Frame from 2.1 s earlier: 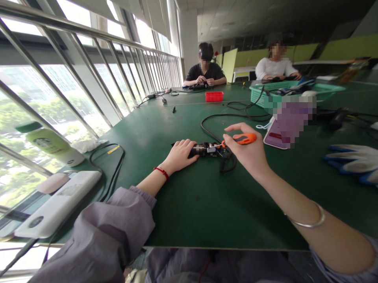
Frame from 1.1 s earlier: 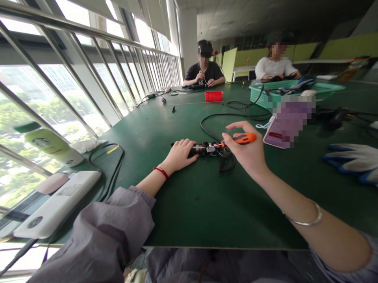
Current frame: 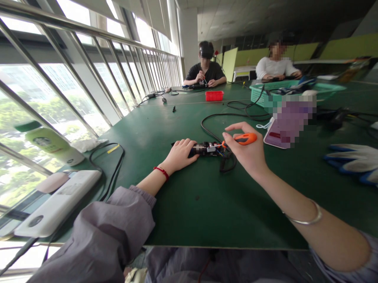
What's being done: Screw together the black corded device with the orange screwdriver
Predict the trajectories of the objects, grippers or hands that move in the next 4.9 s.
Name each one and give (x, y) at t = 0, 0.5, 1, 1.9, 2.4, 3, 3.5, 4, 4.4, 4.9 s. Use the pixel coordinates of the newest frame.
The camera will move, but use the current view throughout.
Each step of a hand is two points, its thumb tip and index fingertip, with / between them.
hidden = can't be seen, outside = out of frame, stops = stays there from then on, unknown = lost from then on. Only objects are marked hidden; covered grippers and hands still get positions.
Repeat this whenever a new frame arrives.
right hand: (224, 136)/(228, 134) (223, 137)/(227, 133) (225, 138)/(228, 131) (225, 137)/(237, 117) (223, 139)/(232, 120) (225, 137)/(230, 129) (225, 136)/(230, 129) (226, 135)/(231, 132) (225, 136)/(236, 119) (224, 137)/(229, 129)

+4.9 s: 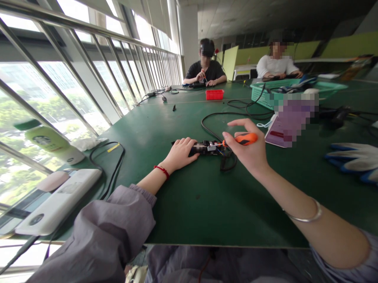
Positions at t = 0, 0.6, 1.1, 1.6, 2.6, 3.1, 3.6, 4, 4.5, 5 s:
orange screwdriver: (238, 140) (237, 139) (237, 138) (237, 135) (235, 132) (235, 131) (235, 131) (239, 139) (239, 140) (231, 147)
right hand: (225, 136)/(230, 127) (225, 137)/(225, 136) (225, 138)/(227, 127) (225, 138)/(231, 123) (226, 137)/(233, 120) (227, 138)/(233, 121) (226, 138)/(233, 121) (224, 134)/(228, 131) (224, 136)/(227, 130) (218, 145)/(219, 148)

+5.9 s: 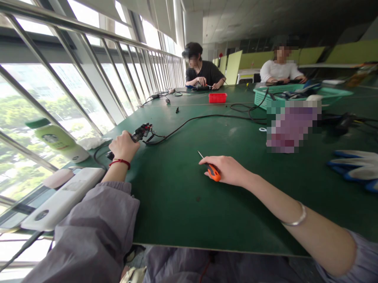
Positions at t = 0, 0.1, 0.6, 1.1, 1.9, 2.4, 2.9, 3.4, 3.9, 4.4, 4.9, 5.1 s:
orange screwdriver: (212, 171) (212, 171) (212, 167) (234, 142) (226, 148) (226, 148) (226, 149) (226, 149) (225, 149) (214, 155) stops
black corded device: (134, 138) (135, 139) (134, 137) (192, 147) (198, 151) (199, 151) (198, 152) (199, 152) (198, 152) (199, 155) stops
small black screw: hidden hidden hidden (152, 150) (152, 150) (152, 150) (151, 149) (153, 149) (178, 138) hidden hidden hidden
left hand: (138, 142)/(130, 138) (140, 144)/(132, 139) (135, 140)/(132, 132) (194, 152)/(193, 143) (156, 143)/(159, 142) (142, 147)/(145, 146) (148, 150)/(151, 149) (150, 149)/(152, 149) (177, 139)/(179, 139) (191, 155)/(195, 157) (195, 153)/(197, 157) (195, 152)/(196, 158)
right hand: (206, 175)/(200, 166) (207, 175)/(200, 167) (207, 170)/(200, 165) (224, 144)/(225, 134) (224, 154)/(220, 146) (225, 154)/(220, 146) (224, 154)/(220, 146) (221, 156)/(219, 146) (218, 158)/(219, 147) (206, 163)/(211, 155) stops

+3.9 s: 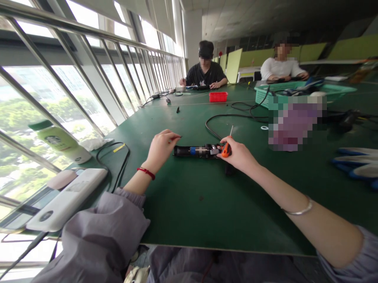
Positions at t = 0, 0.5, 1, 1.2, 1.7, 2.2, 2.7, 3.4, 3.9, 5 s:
orange screwdriver: (227, 148) (216, 154) (216, 154) (217, 154) (218, 154) (218, 154) (220, 155) (220, 155) (231, 145) (235, 135)
left hand: (179, 138)/(181, 139) (193, 154)/(197, 156) (197, 152)/(200, 156) (197, 151)/(198, 157) (198, 151)/(199, 153) (199, 151)/(199, 151) (205, 157)/(207, 158) (208, 158)/(207, 159) (204, 159)/(208, 149) (210, 156)/(202, 145)
right hand: (220, 156)/(221, 145) (209, 162)/(213, 154) (208, 159)/(213, 153) (209, 159)/(213, 153) (209, 159)/(213, 153) (211, 159)/(213, 153) (215, 161)/(214, 153) (215, 161)/(213, 152) (220, 144)/(221, 137) (231, 136)/(236, 131)

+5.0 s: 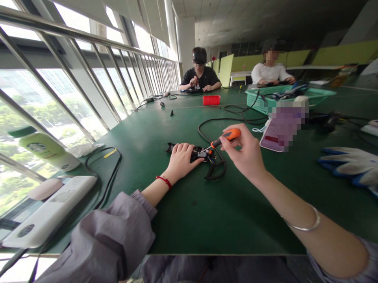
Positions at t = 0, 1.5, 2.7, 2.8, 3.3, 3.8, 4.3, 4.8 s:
orange screwdriver: (224, 138) (226, 121) (223, 128) (222, 128) (223, 130) (223, 130) (223, 132) (221, 130)
left hand: (203, 159)/(196, 149) (209, 159)/(197, 154) stops
right hand: (221, 139)/(226, 135) (219, 114)/(226, 116) (217, 127)/(214, 119) (216, 127)/(214, 120) (215, 123)/(218, 129) (215, 131)/(216, 126) (213, 127)/(218, 130) (213, 135)/(211, 120)

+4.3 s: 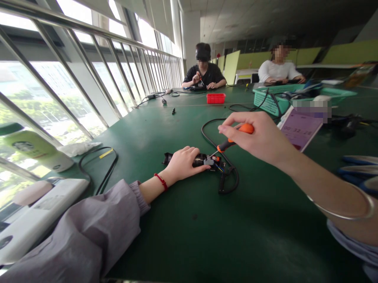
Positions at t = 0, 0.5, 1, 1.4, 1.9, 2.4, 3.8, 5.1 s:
orange screwdriver: (233, 138) (230, 135) (232, 138) (232, 137) (229, 136) (221, 132) (219, 126) (215, 127)
right hand: (221, 132)/(226, 135) (220, 141)/(219, 123) (216, 134)/(223, 135) (217, 132)/(223, 129) (219, 138)/(218, 126) (217, 141)/(220, 114) (278, 134)/(327, 108) (276, 134)/(318, 130)

